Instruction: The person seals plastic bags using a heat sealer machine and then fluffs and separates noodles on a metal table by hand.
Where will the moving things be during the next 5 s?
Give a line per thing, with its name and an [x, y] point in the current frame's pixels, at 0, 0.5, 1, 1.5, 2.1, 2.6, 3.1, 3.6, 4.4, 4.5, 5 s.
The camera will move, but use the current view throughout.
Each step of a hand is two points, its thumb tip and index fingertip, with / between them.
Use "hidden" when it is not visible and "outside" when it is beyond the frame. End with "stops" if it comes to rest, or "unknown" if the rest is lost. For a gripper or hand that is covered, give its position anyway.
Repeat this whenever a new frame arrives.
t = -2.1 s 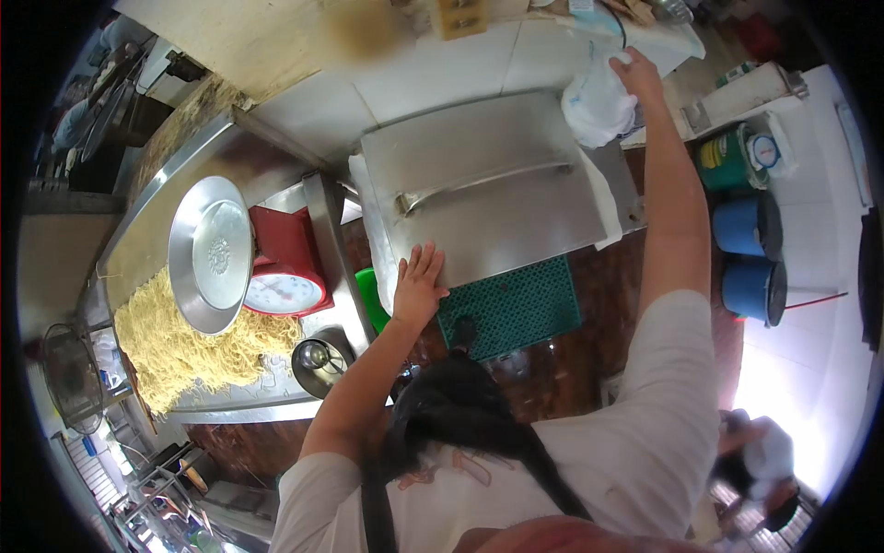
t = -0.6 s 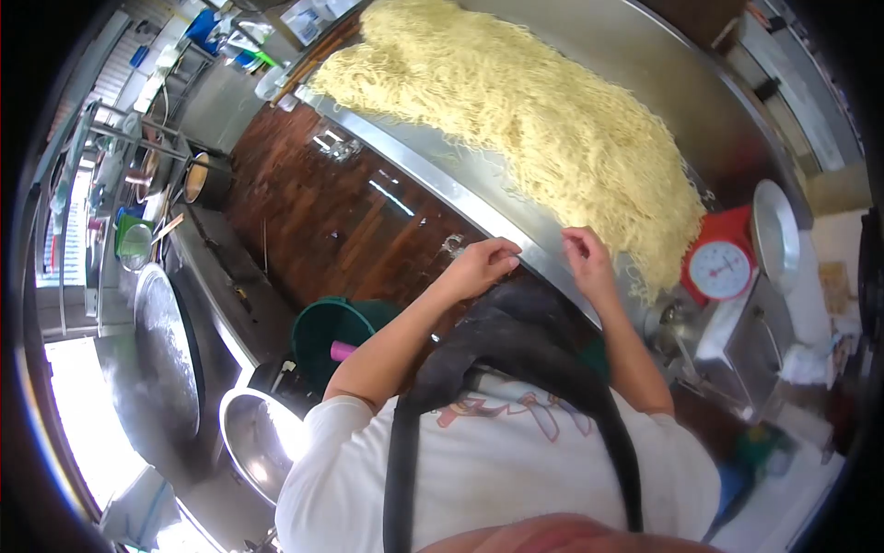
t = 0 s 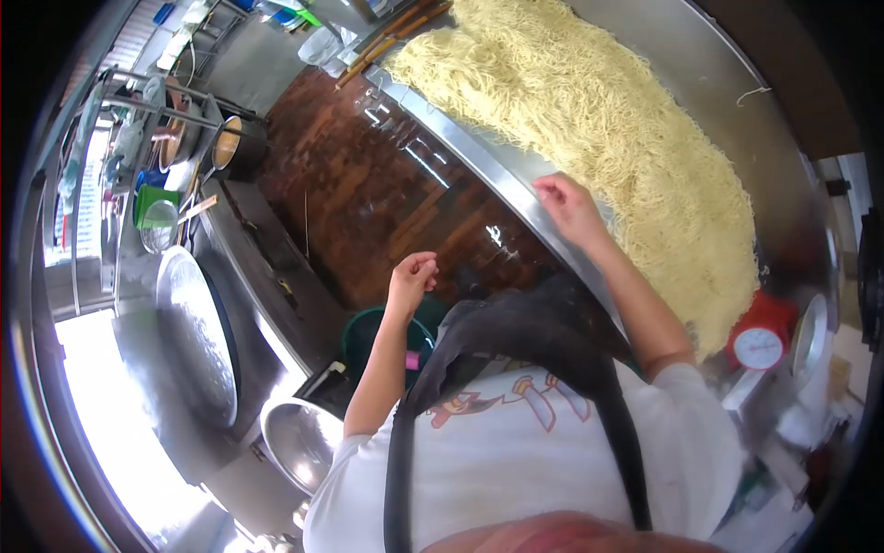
pile of yellow noodles: [608, 145] [608, 145] [608, 145] [545, 113] [530, 99] [527, 83] [525, 83] [537, 94] [545, 111] stops
reddish-brown bamboo stick: [376, 47] [376, 47] [376, 47] [376, 47] [401, 20] [395, 14] [395, 7] stops
orange-yellow bamboo stick: [389, 47] [389, 47] [389, 47] [389, 47] [397, 41] [388, 26] [392, 19] stops
left hand: [433, 262]/[434, 256] [403, 101]/[395, 104] [413, 80]/[411, 82] [439, 46]/[444, 32] [395, 34]/[392, 13] [381, 33]/[380, 17] outside [431, 18]/[431, 6] [457, 64]/[471, 55] [460, 42]/[475, 33] [467, 54]/[482, 44]
right hand: [542, 195]/[538, 186] [549, 178]/[549, 173] [501, 88]/[502, 85] [456, 68]/[469, 51] [460, 43]/[465, 24] [417, 25]/[424, 3] [438, 38]/[447, 26] [470, 46]/[482, 26] [484, 69]/[493, 51] [476, 39]/[484, 20] [482, 61]/[488, 45]

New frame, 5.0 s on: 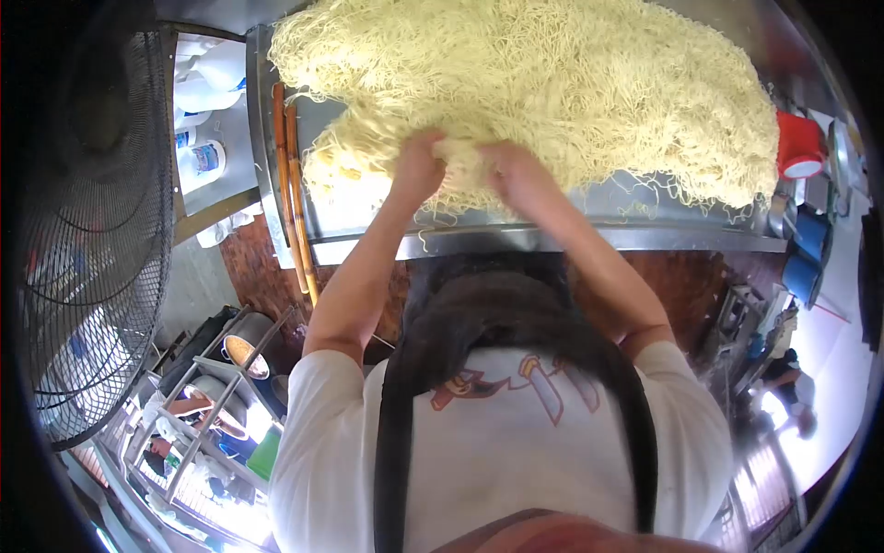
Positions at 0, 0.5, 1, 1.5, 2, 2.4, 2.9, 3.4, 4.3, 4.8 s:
pile of yellow noodles: [522, 100] [545, 101] [545, 94] [546, 98] [548, 102] [558, 107] [599, 103] [741, 138] [666, 105] [607, 87]
left hand: [442, 155]/[442, 126] [344, 148]/[347, 121] [483, 122]/[462, 101] [436, 129]/[422, 104] [363, 104]/[366, 90] [435, 138]/[423, 118] [516, 127]/[521, 133] [554, 11]/outside [661, 150]/[649, 76] [686, 142]/[673, 54]
right hand: [496, 170]/[482, 141] [473, 135]/[481, 97] [514, 133]/[513, 116] [573, 152]/[576, 131] [582, 133]/[589, 114] [509, 155]/[496, 126] [572, 141]/[571, 107] [646, 152]/[649, 129] unknown

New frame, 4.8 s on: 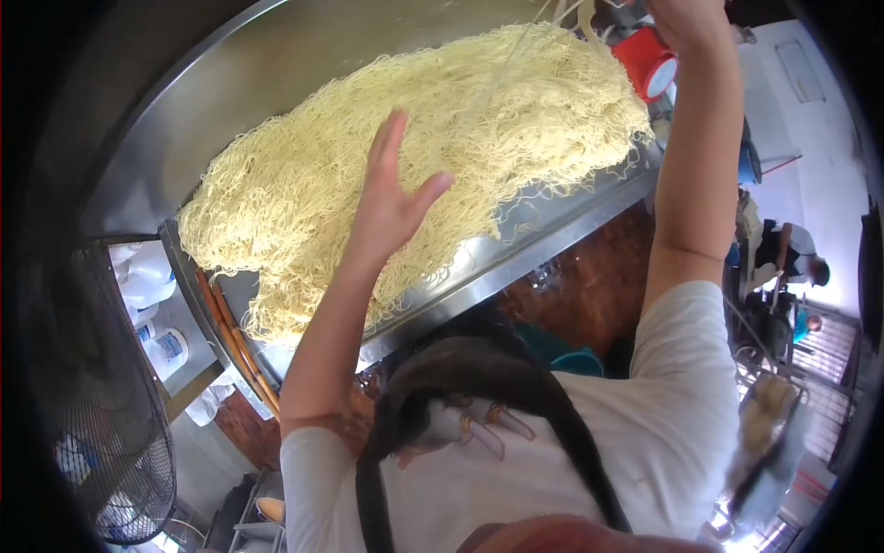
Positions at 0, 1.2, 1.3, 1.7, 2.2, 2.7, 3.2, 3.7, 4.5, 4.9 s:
pile of yellow noodles: [407, 163] [402, 154] [398, 154] [398, 151] [376, 190] [354, 210] [361, 207] [369, 203] [329, 230] [397, 173]
left hand: [451, 177]/[405, 115] [287, 314]/[294, 321] [280, 318]/[284, 323] [194, 374]/[195, 358] [327, 296]/[302, 278] [272, 319]/[243, 313] [260, 304]/[247, 288] [326, 300]/[319, 281] [200, 305]/[179, 289] [293, 283]/[281, 272]
right hand: outside outside outside [391, 275]/[366, 270] [396, 258]/[374, 230] [361, 251]/[334, 224] [346, 270]/[319, 238] [424, 224]/[407, 190] [242, 277]/[234, 237] [357, 263]/[346, 247]

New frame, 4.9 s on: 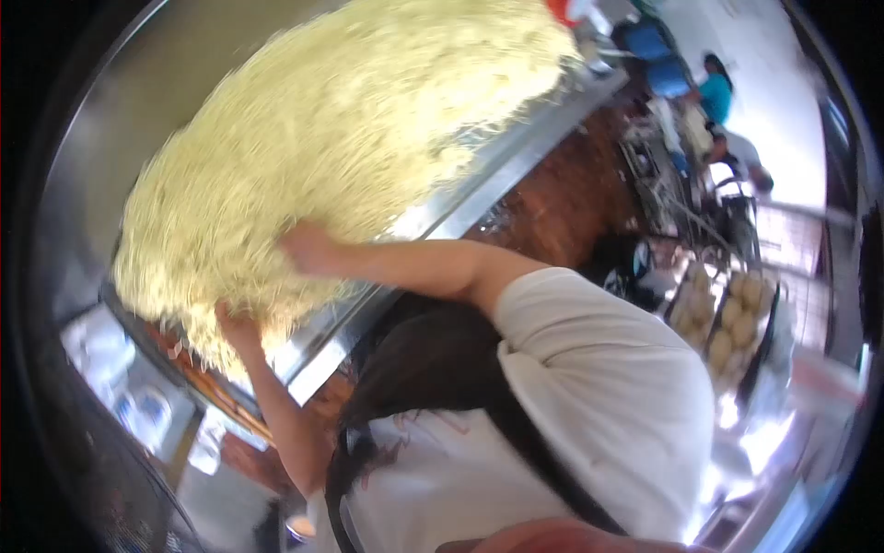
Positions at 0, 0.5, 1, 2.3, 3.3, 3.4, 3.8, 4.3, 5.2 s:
pile of yellow noodles: [318, 152] [338, 139] [317, 129] [328, 131] [348, 121] [344, 123] [337, 117] [267, 195] [284, 182]
left hand: [242, 302]/[227, 294] [251, 310]/[229, 307] [193, 348]/[158, 342] [242, 342]/[222, 342] [230, 315]/[212, 291] [229, 312]/[209, 292] [234, 302]/[220, 286] [233, 315]/[235, 312] [265, 294]/[238, 291]
right hand: [300, 260]/[284, 246] [323, 226]/[301, 192] [197, 323]/[172, 303] [327, 239]/[300, 214] [259, 317]/[242, 306] [257, 313]/[240, 302] [254, 301]/[245, 287] [252, 299]/[251, 289] [290, 272]/[271, 250]

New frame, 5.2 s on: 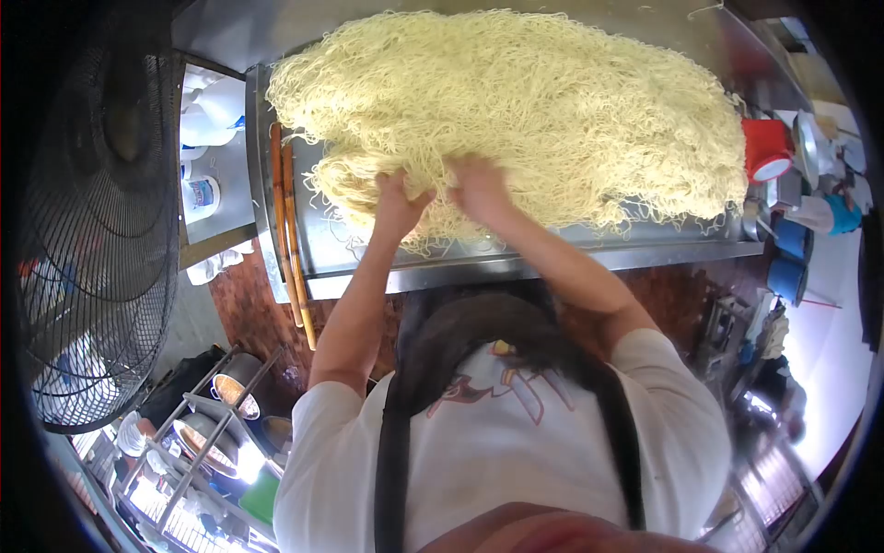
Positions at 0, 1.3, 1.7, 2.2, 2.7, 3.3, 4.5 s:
pile of yellow noodles: [504, 122] [487, 141] [472, 130] [476, 117] [491, 115] [482, 124] [491, 143]
left hand: [413, 187]/[392, 165] [372, 151]/[354, 127] [338, 178]/[324, 143] [338, 138]/[317, 108] [378, 126]/[380, 111] [365, 132]/[371, 101] [432, 184]/[434, 189]
right hand: [453, 188]/[452, 159] [394, 163]/[395, 134] [462, 148]/[453, 114] [432, 145]/[407, 111] [404, 142]/[398, 126] [398, 163]/[396, 150] [436, 196]/[440, 190]

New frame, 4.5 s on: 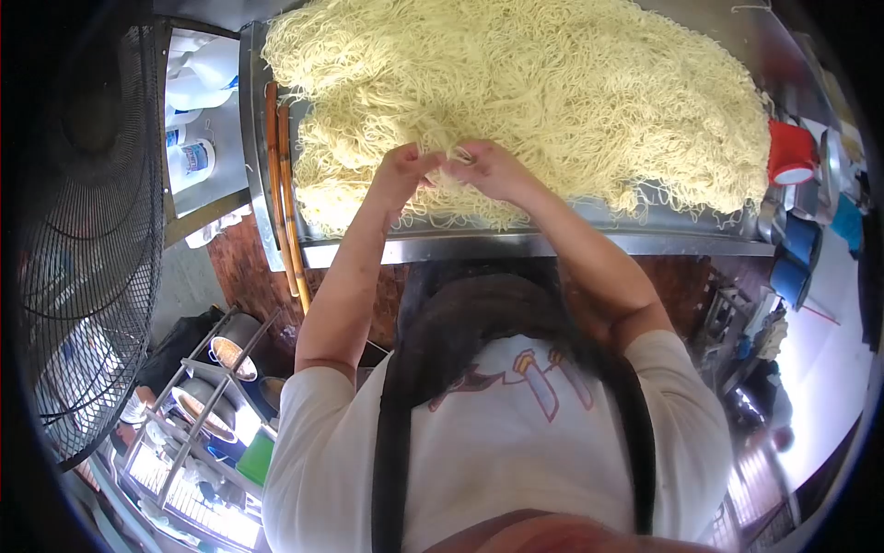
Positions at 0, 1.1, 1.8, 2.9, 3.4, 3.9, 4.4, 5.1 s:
pile of yellow noodles: [511, 111] [502, 109] [497, 108] [497, 102] [489, 88] [504, 82] [506, 87] [520, 76]
left hand: [441, 153]/[444, 158] [385, 146]/[370, 134] [372, 122]/[372, 114] [338, 98]/[329, 72] [351, 66]/[335, 50] [361, 25]/[341, 10] [403, 11]/outside [343, 42]/[339, 14]
right hand: [445, 166]/[450, 159] [436, 128]/[439, 119] [431, 135]/[431, 131] [494, 143]/[468, 105] [412, 93]/[394, 59] [392, 38]/[379, 17] [471, 15]/outside [507, 31]/[469, 13]

